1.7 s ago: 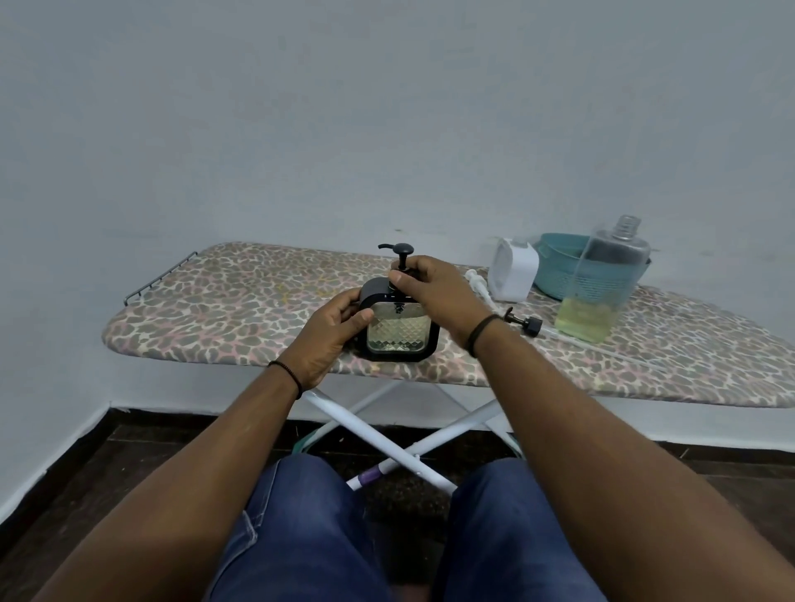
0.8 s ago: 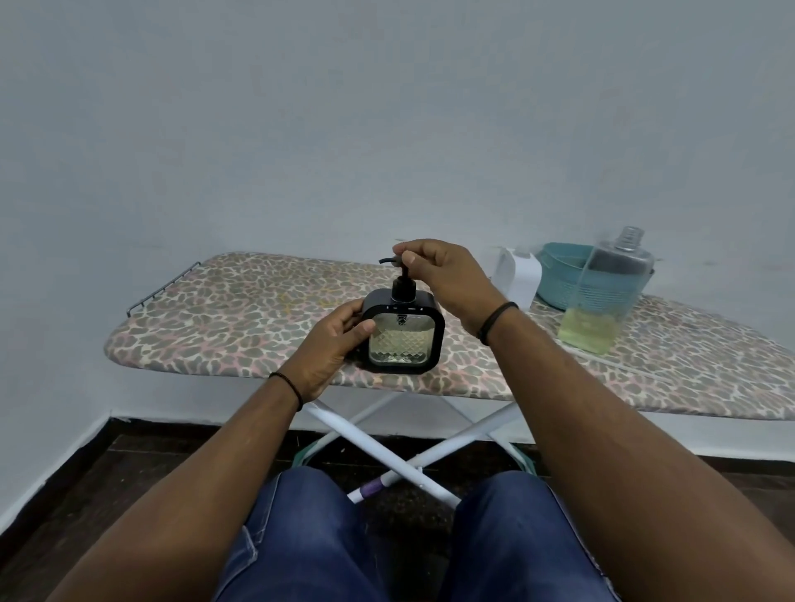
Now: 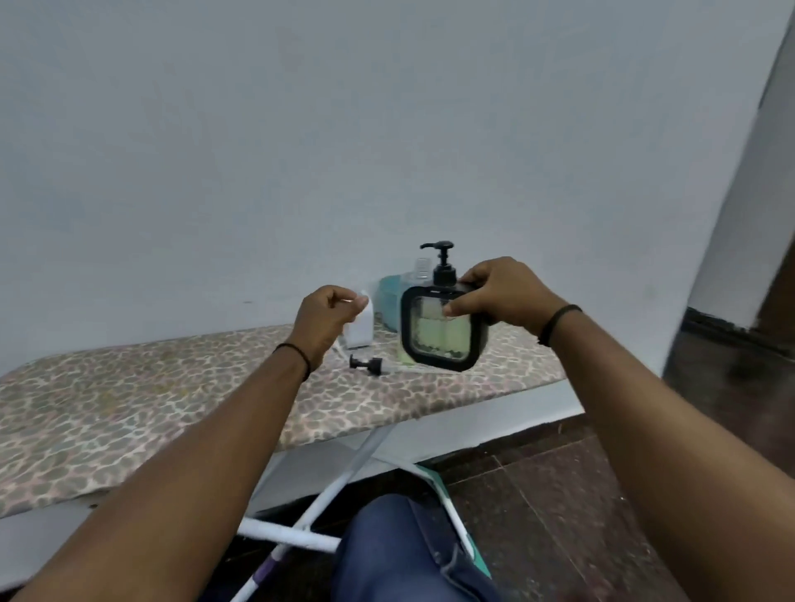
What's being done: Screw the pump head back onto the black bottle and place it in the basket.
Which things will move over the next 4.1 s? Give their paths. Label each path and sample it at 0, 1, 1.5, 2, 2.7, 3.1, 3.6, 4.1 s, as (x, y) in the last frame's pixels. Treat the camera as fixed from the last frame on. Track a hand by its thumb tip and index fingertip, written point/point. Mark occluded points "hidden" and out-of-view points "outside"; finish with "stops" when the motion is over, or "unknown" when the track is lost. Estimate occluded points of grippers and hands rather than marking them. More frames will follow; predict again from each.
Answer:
black square pump bottle: (442, 325) (445, 283) (295, 310) (308, 319) (435, 272) (423, 255) (411, 280) (409, 286)
large transparent bottle: (419, 278) (360, 270) (183, 351) (186, 352) (192, 347) stops
left hand: (365, 299)/(357, 303) (373, 251)/(333, 238) (206, 325)/(153, 314) (208, 336)/(137, 310) (341, 294)/(321, 291) (329, 293)/(319, 298) (348, 304)/(332, 296) (367, 326)/(340, 290)
right hand: (443, 313)/(463, 302) (443, 274)/(462, 275) (291, 298)/(319, 299) (305, 307)/(328, 306) (434, 261)/(452, 261) (424, 245)/(438, 246) (414, 276)/(426, 279) (417, 282)/(425, 278)

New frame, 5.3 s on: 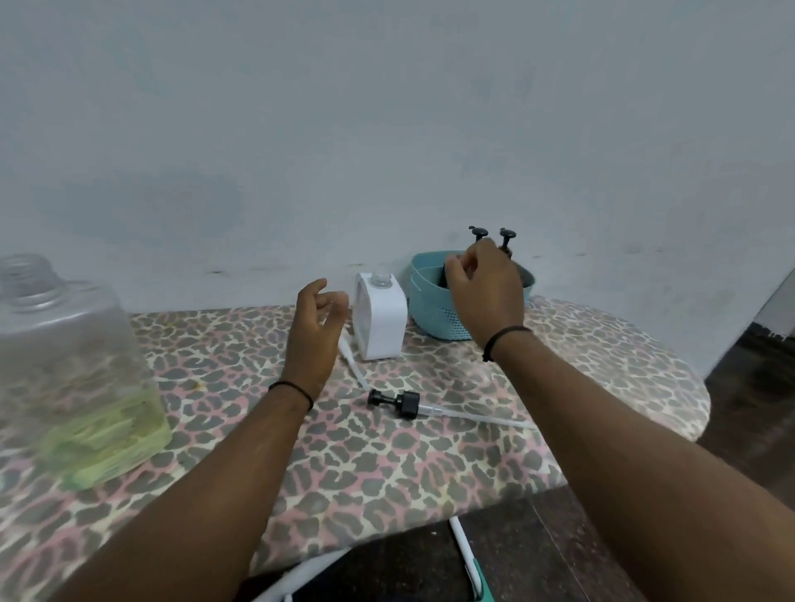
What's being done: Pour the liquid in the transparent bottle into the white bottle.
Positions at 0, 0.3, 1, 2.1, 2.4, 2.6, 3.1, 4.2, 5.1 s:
large transparent bottle: (72, 379) (72, 379) (72, 379) (72, 379) (72, 379) (68, 383) (182, 400) outside outside
white square bottle: (380, 317) (380, 317) (324, 328) (50, 483) (8, 477) (15, 472) (70, 475) outside outside
left hand: (345, 296)/(331, 285) (306, 298)/(316, 295) (311, 341)/(284, 304) outside outside outside outside outside outside
right hand: (453, 254)/(464, 268) (345, 316)/(393, 302) (353, 356)/(337, 311) (137, 384)/(166, 336) (72, 429)/(129, 329) (68, 430)/(102, 366) (168, 426)/(216, 364) outside/(305, 576) outside/(280, 584)

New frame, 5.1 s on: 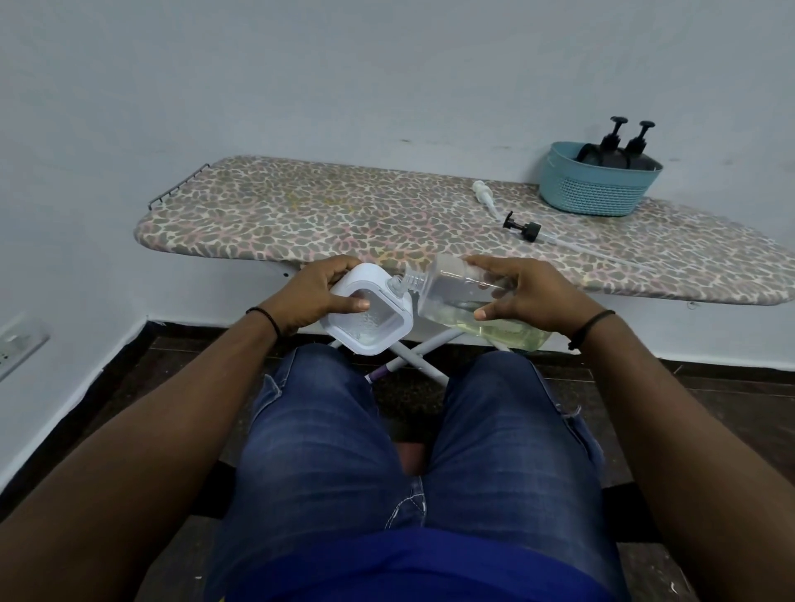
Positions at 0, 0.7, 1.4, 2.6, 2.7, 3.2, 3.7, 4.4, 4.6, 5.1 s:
large transparent bottle: (478, 302) (485, 298) (485, 294) (490, 292) (491, 292) stops
left hand: (366, 305)/(370, 276) (371, 310)/(371, 280) (372, 309)/(371, 278) (372, 317)/(371, 286) (374, 316)/(373, 286) (373, 319)/(377, 292) stops
right hand: (474, 318)/(463, 257) (481, 315)/(465, 255) (482, 310)/(463, 250) (485, 308)/(465, 247) (486, 308)/(464, 248) stops

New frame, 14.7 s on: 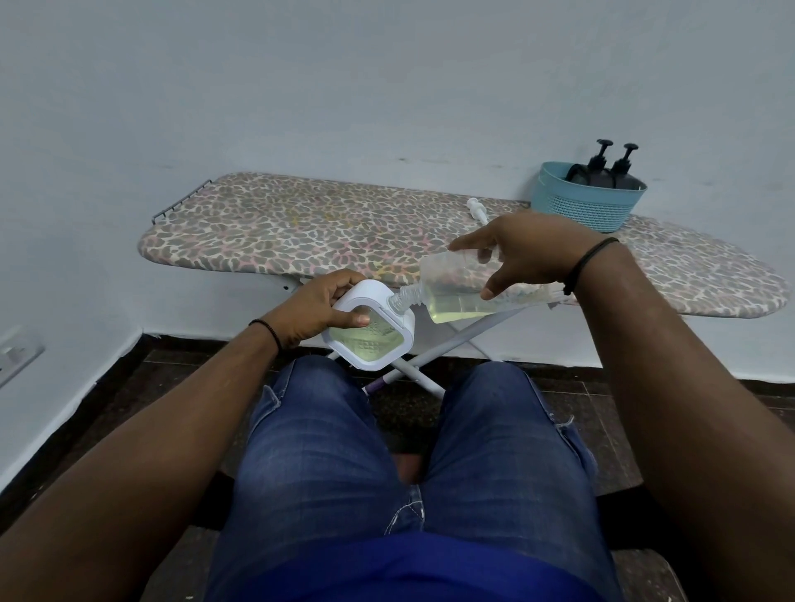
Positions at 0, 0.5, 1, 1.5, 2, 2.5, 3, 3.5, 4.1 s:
large transparent bottle: (482, 282) (480, 278) (479, 276) (478, 274) (478, 274) (478, 271) (476, 270) stops

